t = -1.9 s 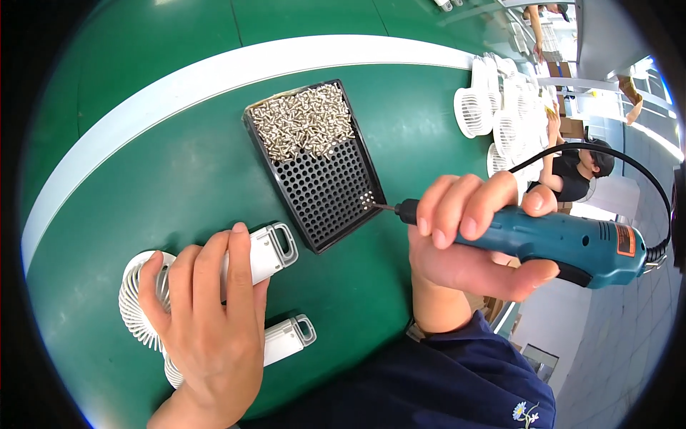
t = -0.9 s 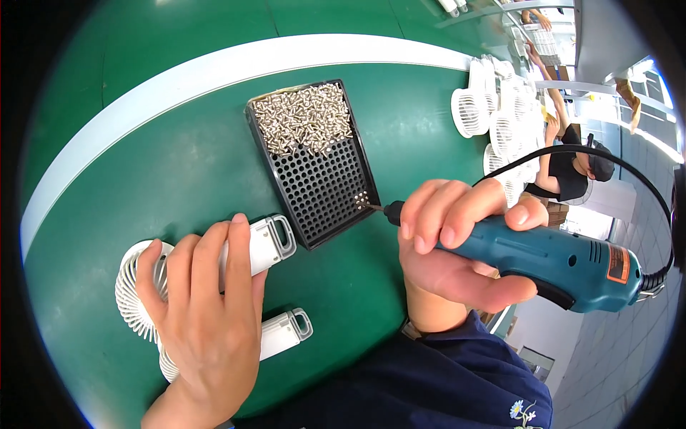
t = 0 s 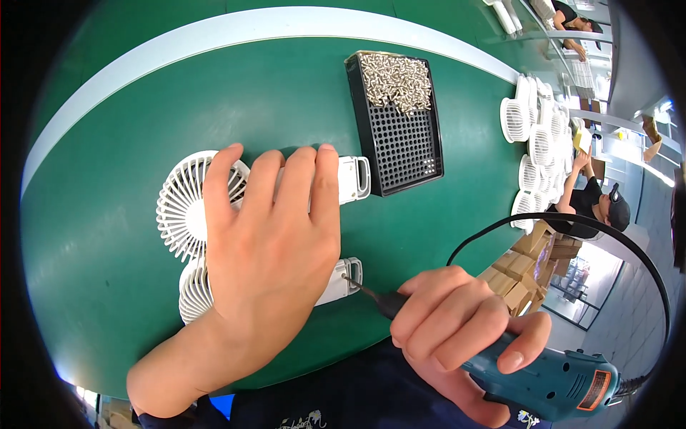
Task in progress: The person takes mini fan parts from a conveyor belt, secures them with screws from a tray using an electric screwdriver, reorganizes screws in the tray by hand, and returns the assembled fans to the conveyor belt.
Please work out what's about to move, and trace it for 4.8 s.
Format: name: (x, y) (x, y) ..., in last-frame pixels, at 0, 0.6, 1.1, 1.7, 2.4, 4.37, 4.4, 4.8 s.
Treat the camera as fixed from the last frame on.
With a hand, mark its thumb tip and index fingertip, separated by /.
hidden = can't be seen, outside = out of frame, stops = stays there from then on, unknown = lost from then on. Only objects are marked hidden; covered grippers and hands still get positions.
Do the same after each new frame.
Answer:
teal electric screwdriver: (514, 367) (537, 342) (569, 209) (571, 219) (487, 393) (507, 275) (504, 268) (466, 266)
left hand: (307, 209)/(318, 152) (295, 201)/(301, 164) (299, 216)/(304, 158) (302, 217)/(307, 160) (306, 211)/(314, 155) unknown
right hand: outside/(541, 365) (533, 403)/(565, 325) (585, 247)/(575, 173) (584, 275)/(591, 189) outside/(515, 413) (490, 306)/(476, 253) (490, 300)/(475, 249) (445, 306)/(417, 253)

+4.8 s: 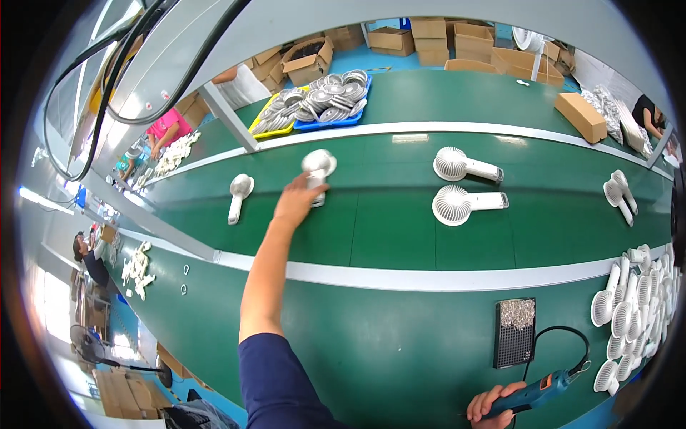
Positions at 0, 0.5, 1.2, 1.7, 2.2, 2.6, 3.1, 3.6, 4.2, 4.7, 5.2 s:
teal electric screwdriver: (525, 398) (500, 387) (551, 394) (599, 386) (609, 377) (602, 368) (645, 337) hidden (607, 354) (587, 350) (580, 359)
white mini fan: (318, 175) (258, 185) (342, 271) (462, 350) (456, 348) (442, 363) (446, 366) (446, 366) (446, 366) (447, 365) (454, 370)
white mini fan: (239, 195) (239, 190) (322, 287) (431, 385) (440, 401) (442, 398) (447, 404) (447, 404) (447, 404) (462, 393) (475, 391)
left hand: (311, 194)/(325, 187) (252, 211)/(265, 192) (329, 306)/(351, 282) (430, 405)/(456, 362) (434, 415)/(462, 370) (442, 412)/(455, 365) outside/(486, 388) outside (458, 421)/(479, 398) (456, 410)/(472, 376) (460, 409)/(460, 374)
right hand: (508, 415)/(505, 390) (481, 400)/(477, 381) (531, 413)/(527, 386) (605, 394)/(598, 372) (607, 389)/(601, 360) (590, 403)/(593, 354) unknown

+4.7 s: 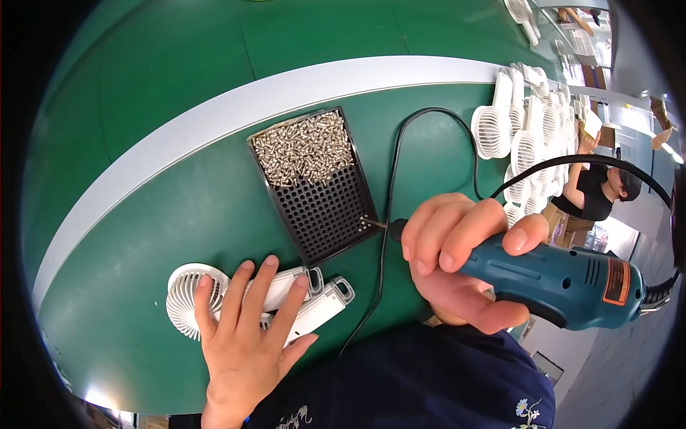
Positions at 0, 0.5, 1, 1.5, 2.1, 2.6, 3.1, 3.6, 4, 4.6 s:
teal electric screwdriver: (531, 273) (516, 298) (490, 363) (466, 370) (524, 303) (521, 284) (535, 315) (458, 393) (453, 392) (525, 294)
white mini fan: (241, 296) (259, 298) stops
white mini fan: (295, 322) (314, 320) stops
left hand: (307, 335)/(297, 283) (311, 332)/(274, 292) (328, 327)/(300, 285) stops
right hand: (510, 346)/(521, 238) (487, 360)/(497, 271) (480, 427)/(505, 359) outside/(452, 363) (508, 365)/(533, 271) (520, 340)/(521, 245) (540, 374)/(565, 292) outside/(453, 386) outside/(435, 384) (516, 343)/(520, 261)

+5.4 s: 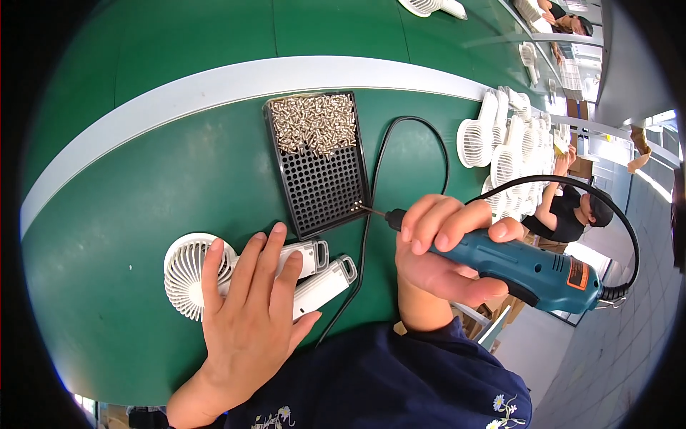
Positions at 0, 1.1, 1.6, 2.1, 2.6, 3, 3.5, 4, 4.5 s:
teal electric screwdriver: (504, 261) (480, 341) (512, 286) (506, 246) (506, 244) (513, 271) (475, 357) (468, 354) (464, 216)
white mini fan: (242, 269) (242, 269) (242, 269) (242, 269) (242, 269) (242, 269) (242, 269) (242, 269) (205, 288)
white mini fan: (297, 299) (297, 299) (297, 299) (297, 299) (297, 299) (297, 299) (297, 299) (297, 299) (246, 316)
right hand: (502, 314)/(504, 231) (448, 396)/(470, 322) (513, 342)/(529, 262) (509, 297)/(506, 216) (509, 294)/(503, 213) (516, 326)/(531, 240) (453, 402)/(474, 346) (440, 394)/(459, 339) (460, 230)/(446, 205)

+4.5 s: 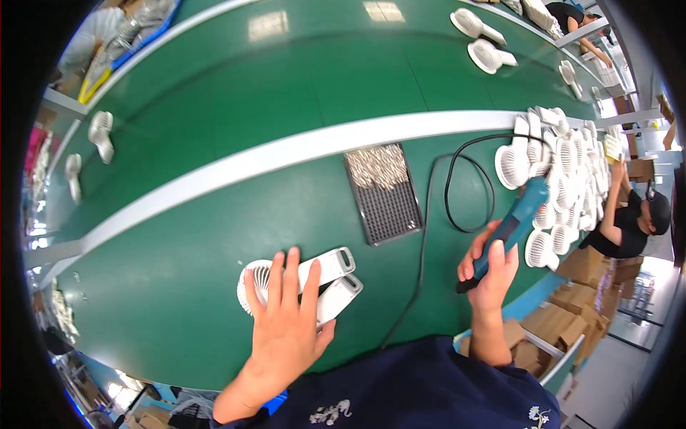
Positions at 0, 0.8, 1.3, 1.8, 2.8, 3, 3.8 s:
teal electric screwdriver: (508, 231) (456, 212) (429, 229) stops
black screw tray: (383, 193) (379, 199) (337, 233) (350, 230) (339, 242) (343, 243) (310, 242)
white mini fan: (292, 279) outside stops
white mini fan: (319, 309) (281, 27) stops
left hand: (327, 321)/(309, 266) (388, 175)/(389, 133) (334, 236)/(315, 186) (360, 242)/(331, 197) (309, 261)/(309, 222) (318, 270)/(307, 230) (312, 252)/(292, 221)
right hand: (497, 238)/(488, 222) (455, 242)/(481, 219) (334, 241)/(372, 190) (359, 242)/(380, 198) (351, 272)/(339, 258) (374, 272)/(367, 241) (315, 251)/(320, 214)

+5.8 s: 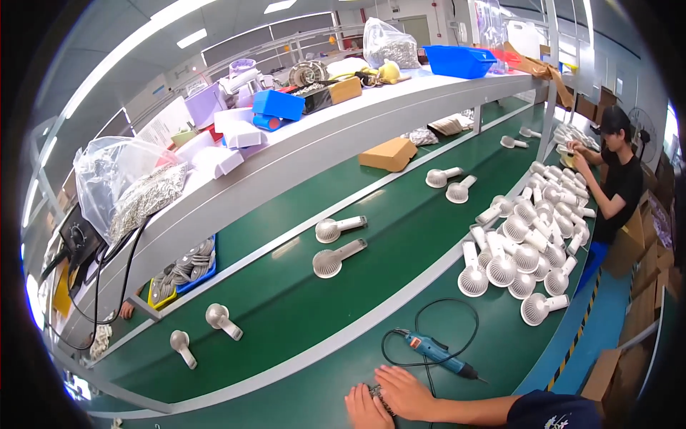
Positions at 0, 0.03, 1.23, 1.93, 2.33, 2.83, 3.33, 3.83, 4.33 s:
black screw tray: (379, 399) (380, 396) (379, 400) (370, 405) (372, 405) (371, 406) stops
left hand: (370, 399)/(359, 388) (377, 396)/(365, 386) (373, 402)/(363, 388) (356, 420)/(338, 403) (390, 413)/(369, 393) (376, 420)/(377, 412) (387, 413)/(380, 396) (361, 427)/(354, 407) (389, 412)/(383, 395)
right hand: (375, 395)/(371, 379) (381, 391)/(378, 375) (385, 396)/(380, 379) (400, 407)/(390, 374) (400, 421)/(388, 376) (398, 422)/(387, 377) (400, 422)/(386, 381) (395, 424)/(385, 381) (393, 423)/(384, 383)

